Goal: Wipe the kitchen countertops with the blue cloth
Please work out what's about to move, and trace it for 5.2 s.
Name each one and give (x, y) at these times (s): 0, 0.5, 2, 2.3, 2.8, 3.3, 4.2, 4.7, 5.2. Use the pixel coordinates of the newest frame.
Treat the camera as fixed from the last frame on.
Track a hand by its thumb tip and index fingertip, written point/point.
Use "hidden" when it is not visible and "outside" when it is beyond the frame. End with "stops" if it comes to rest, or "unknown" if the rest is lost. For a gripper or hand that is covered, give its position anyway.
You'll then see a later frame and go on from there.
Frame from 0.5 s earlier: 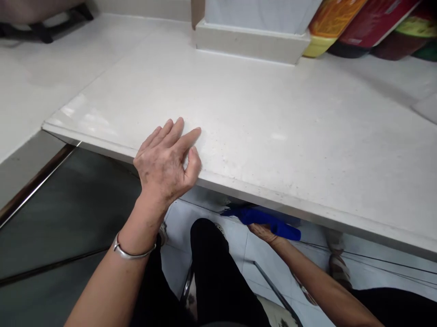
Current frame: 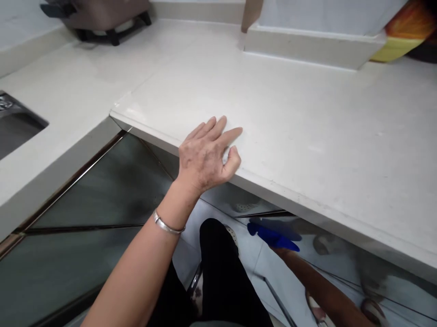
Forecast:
blue cloth: hidden (299, 229) (265, 236) (223, 209) (188, 172) (252, 216) (182, 179) (193, 194) (222, 218)

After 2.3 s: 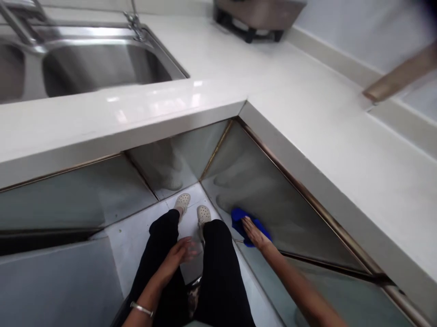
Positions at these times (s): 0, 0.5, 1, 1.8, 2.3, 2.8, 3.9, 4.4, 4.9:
blue cloth: (249, 226) (257, 177) (290, 250) (223, 178) (217, 196) (245, 234) (212, 182) (228, 202) (251, 230)
left hand: (190, 243)/(192, 239) (185, 249)/(189, 243) (184, 243)/(190, 240) (193, 232)/(198, 238) (193, 230)/(197, 237) (198, 231)/(202, 236) unknown
right hand: (248, 234)/(240, 228) (259, 186)/(251, 170) (290, 257)/(279, 245) (221, 184)/(218, 175) (211, 202)/(211, 197) (234, 232)/(233, 220) (208, 186)/(206, 183) unknown

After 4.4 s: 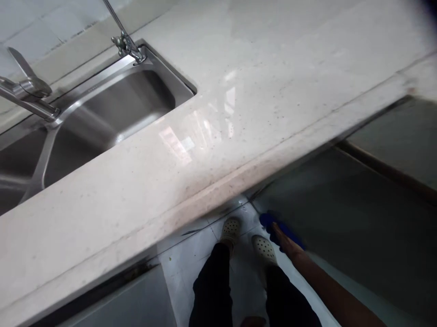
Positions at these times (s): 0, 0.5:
blue cloth: (310, 253) outside

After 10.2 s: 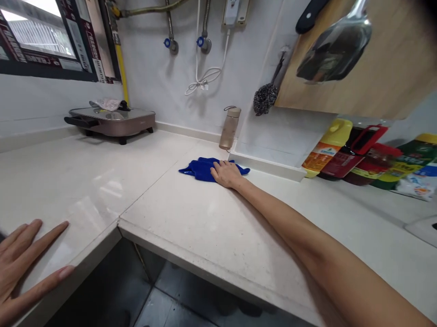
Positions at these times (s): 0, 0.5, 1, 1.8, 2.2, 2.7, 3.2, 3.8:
blue cloth: (212, 170) (257, 177) (311, 211) (193, 223) (127, 188) (100, 217) outside (83, 239)
right hand: (211, 168)/(215, 166) (264, 175)/(253, 172) (324, 218)/(317, 203) (193, 234)/(189, 210) (113, 195)/(124, 181) (80, 232)/(82, 212) outside (66, 254)/(75, 227)

